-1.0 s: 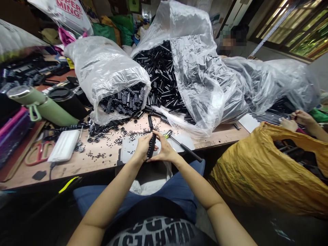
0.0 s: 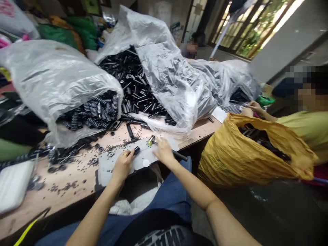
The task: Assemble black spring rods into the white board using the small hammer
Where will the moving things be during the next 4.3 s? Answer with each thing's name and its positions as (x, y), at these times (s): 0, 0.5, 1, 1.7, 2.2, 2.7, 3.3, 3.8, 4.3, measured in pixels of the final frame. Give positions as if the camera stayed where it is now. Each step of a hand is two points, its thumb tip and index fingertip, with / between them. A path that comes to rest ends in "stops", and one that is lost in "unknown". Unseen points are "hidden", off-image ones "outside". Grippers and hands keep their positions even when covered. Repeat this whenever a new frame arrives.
small hammer: (168, 150) (151, 157) (136, 162) (165, 146) (168, 145) stops
smooth black tube: (134, 152) (135, 152) (123, 159) hidden hidden hidden hidden hidden hidden
black spring rod: (133, 153) (134, 153) (122, 160) hidden hidden hidden hidden hidden hidden
smooth black tube: (130, 131) (130, 131) (130, 131) (125, 128) (149, 151) (154, 146) (149, 149) (143, 152) (142, 152)
black spring rod: hidden hidden hidden hidden hidden (145, 128) (128, 143) (129, 150) (123, 149)
left hand: (132, 156)/(135, 150) (130, 159)/(137, 151) (138, 158)/(139, 148) (132, 131)/(133, 132) (145, 140)/(146, 139) (143, 130)/(145, 128) (129, 146)/(130, 142) (131, 152)/(129, 145) (125, 146)/(126, 143)
right hand: (150, 153)/(153, 141) (151, 152)/(153, 155) (133, 159)/(137, 158) (150, 146)/(151, 141) (144, 165)/(146, 140) (150, 156)/(154, 136) (147, 158)/(151, 137) (139, 165)/(144, 137) (138, 166)/(144, 137)

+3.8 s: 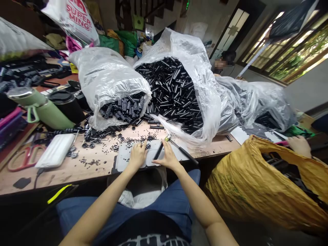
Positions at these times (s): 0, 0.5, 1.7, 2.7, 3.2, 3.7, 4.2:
small hammer: (182, 150) (182, 150) (182, 150) (147, 164) (172, 150) (170, 152) (170, 152)
black spring rod: (146, 146) (143, 143) (151, 152) hidden hidden hidden hidden
smooth black tube: (157, 127) (157, 127) (157, 127) (157, 127) (157, 127) (153, 122) (143, 144)
left hand: (147, 148)/(146, 141) (146, 141)/(145, 139) (154, 151)/(154, 144) (155, 160)/(155, 149) (150, 183)/(158, 175) (149, 168)/(151, 159) (146, 147)/(145, 151)
right hand: (153, 162)/(162, 138) (152, 162)/(161, 138) (146, 162)/(152, 142) (152, 162)/(154, 164) (176, 144)/(177, 145) (156, 126)/(155, 128) (142, 155)/(142, 133)

